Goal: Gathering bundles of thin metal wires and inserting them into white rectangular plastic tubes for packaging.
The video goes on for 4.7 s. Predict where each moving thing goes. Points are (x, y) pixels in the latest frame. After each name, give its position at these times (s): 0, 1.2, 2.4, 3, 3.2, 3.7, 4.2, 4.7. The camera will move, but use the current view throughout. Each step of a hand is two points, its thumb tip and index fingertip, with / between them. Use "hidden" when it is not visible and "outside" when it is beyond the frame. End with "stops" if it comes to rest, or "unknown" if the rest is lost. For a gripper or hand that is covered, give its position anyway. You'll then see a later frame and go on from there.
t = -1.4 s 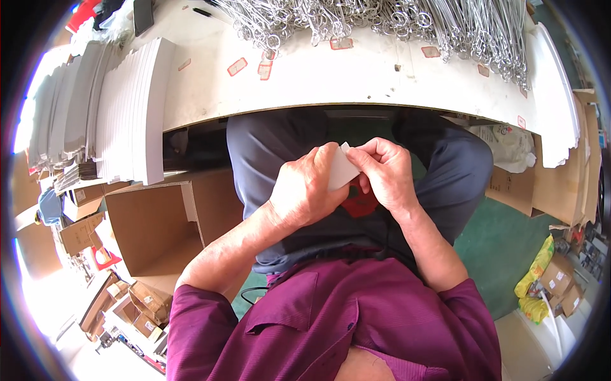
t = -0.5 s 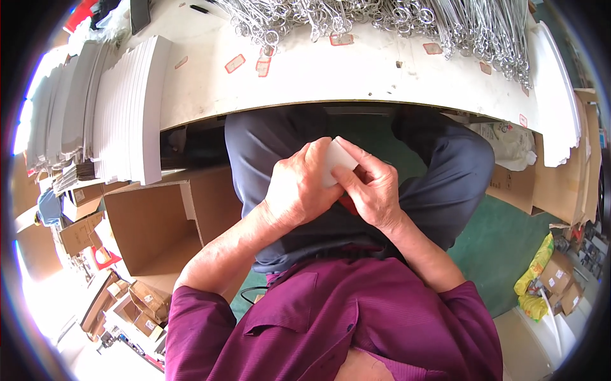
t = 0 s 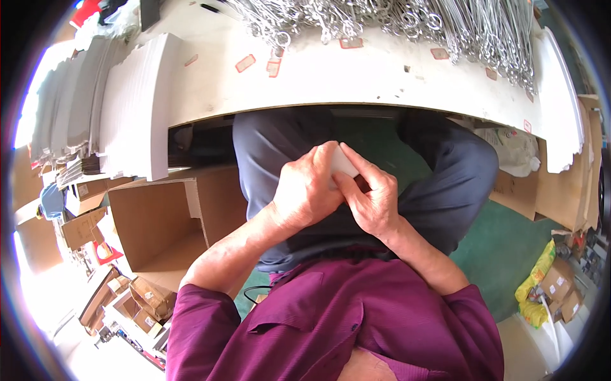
long white cardboard box: (342, 164) (186, 107) stops
bunch of black-bristled wire brushes: hidden hidden hidden outside outside (138, 28) (248, 28) (371, 76)
left hand: (343, 177)/(337, 146) (265, 41)/(254, 33) (246, 28)/(240, 33) outside unknown
right hand: (338, 176)/(341, 147) (394, 87)/(395, 84) (354, 87)/(353, 79) (269, 32)/(261, 8) (269, 28)/(260, 5) (261, 25)/(259, 9) (282, 44)/(257, 83) (385, 102)/(366, 105)

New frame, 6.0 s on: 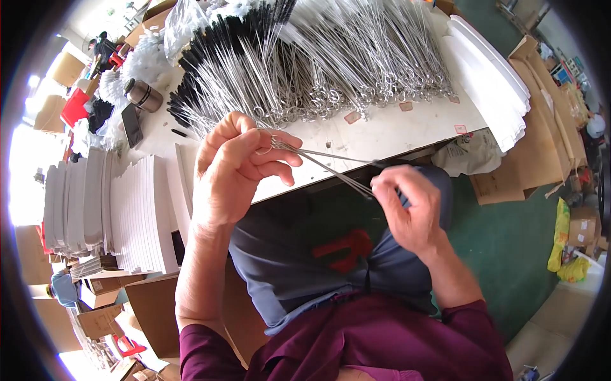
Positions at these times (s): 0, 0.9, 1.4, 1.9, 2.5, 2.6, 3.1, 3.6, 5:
bunch of black-bristled wire brushes: (327, 162) (402, 178) (431, 112) (420, 103) (418, 104) (416, 103) (382, 55) (382, 55) (314, 161)
bunch of white-bristled wire brushes: hidden hidden hidden hidden (347, 42) (340, 34) (315, 25) (265, 3) (317, 190)
left hand: (245, 129)/(250, 139) (325, 181)/(322, 187) (375, 193)/(369, 196) (392, 89)/(375, 82) (356, 72)/(358, 77) (344, 70)/(346, 75) (304, 54)/(311, 58) (175, 4)/(205, 3) (266, 127)/(270, 131)
right hand: (374, 189)/(378, 181) (439, 164)/(402, 145) (442, 109)/(410, 108) (418, 111)/(400, 113) (417, 111)/(400, 115) (415, 105)/(399, 110) (379, 48)/(369, 59) (379, 49)/(366, 58) (325, 177)/(314, 199)

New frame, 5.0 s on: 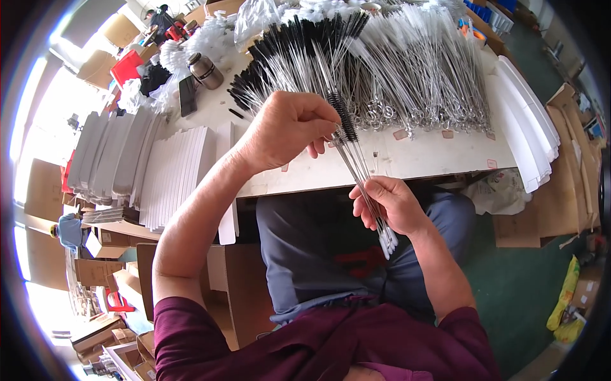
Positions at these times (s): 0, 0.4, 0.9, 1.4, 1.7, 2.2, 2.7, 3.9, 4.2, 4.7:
long white cardboard box: (226, 186) (226, 186) (226, 186) (226, 186) (226, 186) (226, 186) (226, 185) (231, 168) (228, 171) (258, 181)
bunch of black-bristled wire brushes: (361, 164) (363, 153) (356, 168) (356, 177) (359, 181) (364, 182) (350, 199) (334, 232) (336, 225) (340, 216)
bunch of white-bristled wire brushes: (361, 189) (354, 186) (349, 177) (349, 174) (355, 179) (361, 180) (347, 197) (335, 234) (338, 227) (339, 219)
left hand: (330, 123)/(333, 127) (337, 136)/(349, 135) (311, 114)/(319, 109) (306, 115)/(311, 110) (326, 148)/(328, 143) (269, 155)/(262, 151) (238, 182)/(218, 186) (234, 147)/(238, 136) (235, 150)/(247, 141) (269, 169)/(287, 165)
right hand: (368, 180)/(354, 198) (370, 171)/(352, 183) (364, 186)/(349, 198) (365, 197)/(352, 196) (365, 197)/(355, 194) (374, 197)/(365, 199) (363, 215)/(356, 214) (360, 246)/(350, 234) (363, 238)/(355, 228) (340, 222)/(346, 195)

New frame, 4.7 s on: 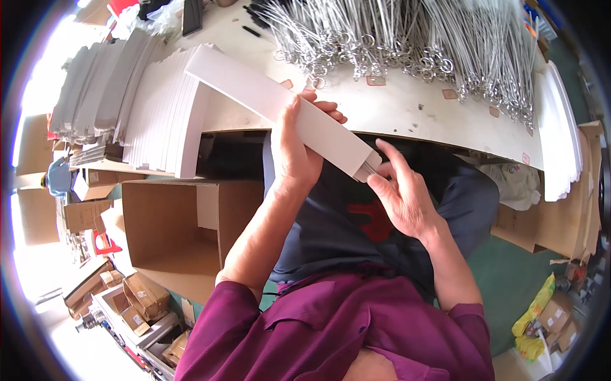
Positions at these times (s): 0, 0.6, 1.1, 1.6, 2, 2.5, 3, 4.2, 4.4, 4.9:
long white cardboard box: (283, 110) (331, 159) (335, 197) (363, 192) (362, 189) (365, 190) (360, 192) (333, 199) stops
bunch of white-bristled wire brushes: (368, 172) (386, 178) (402, 182) (394, 179) (389, 177) (389, 176) (394, 173) (385, 172) stops
left hand: (293, 98)/(315, 96) (357, 216)/(368, 175) (343, 197)/(348, 166) (358, 204)/(352, 173) (355, 202)/(346, 172) (352, 199)/(346, 172) (354, 203)/(347, 173) (359, 204)/(390, 177) (357, 201)/(386, 180) (358, 201)/(385, 180)
right hand: (370, 178)/(379, 146) (383, 202)/(388, 175) (405, 172)/(420, 149) (410, 159)/(402, 157) (401, 175)/(399, 167) (406, 174)/(408, 166) (416, 164)/(417, 163) (405, 172)/(408, 171) (407, 169)/(411, 170) (409, 168)/(413, 168)

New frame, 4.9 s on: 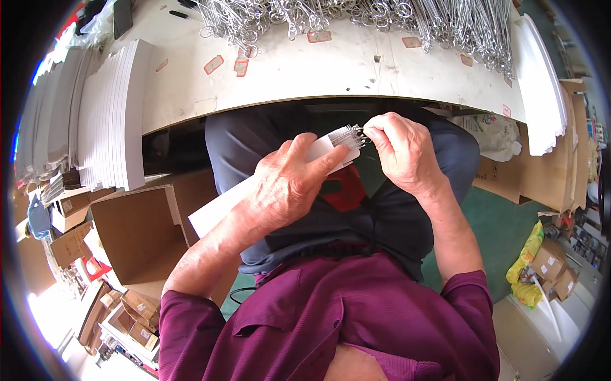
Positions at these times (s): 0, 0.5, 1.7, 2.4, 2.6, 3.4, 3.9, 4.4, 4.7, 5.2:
long white cardboard box: (271, 187) (272, 185) (329, 169) (298, 191) (301, 193) (287, 206) (311, 183) (313, 182) (312, 180) (318, 172)
bunch of white-bristled wire brushes: (346, 137) (343, 136) (336, 145) (339, 146) (338, 149) (332, 157) hidden hidden hidden hidden
left hand: (317, 175)/(345, 147) (316, 174)/(341, 146) (332, 148)/(341, 133) (334, 149)/(338, 146) (334, 160)/(337, 155) (349, 172)/(332, 153) (329, 198)/(321, 160) (321, 189)/(313, 161) (322, 186)/(314, 157) (336, 181)/(317, 142)
right hand: (372, 130)/(376, 130) (364, 136)/(366, 135) (356, 147)/(351, 142) (350, 142)/(340, 137) (348, 146)/(337, 142) (341, 152)/(338, 145) (337, 157)/(339, 147) (331, 162)/(332, 151) (337, 165)/(328, 153) (345, 163)/(338, 151)

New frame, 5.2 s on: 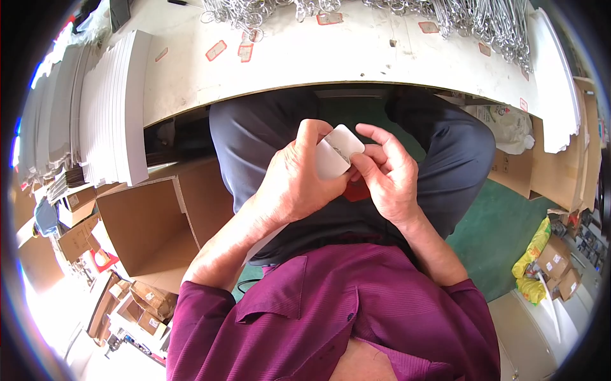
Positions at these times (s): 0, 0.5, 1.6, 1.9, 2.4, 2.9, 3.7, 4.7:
long white cardboard box: (329, 162) (332, 168) (333, 172) (335, 172) (331, 169) (327, 164) (197, 141) (138, 88)
left hand: (348, 171)/(328, 130) (347, 177)/(333, 143) (334, 186)/(330, 146) (336, 188)/(330, 148) (335, 183)/(326, 143) (331, 179)/(321, 141) (197, 125)/(188, 113) (151, 87)/(144, 64)
right hand: (357, 153)/(350, 140) (353, 159)/(346, 153) (345, 152)/(350, 157) (350, 152)/(353, 159) (343, 163)/(341, 151) (330, 174)/(332, 141) (382, 80)/(384, 70) (394, 67)/(394, 61)

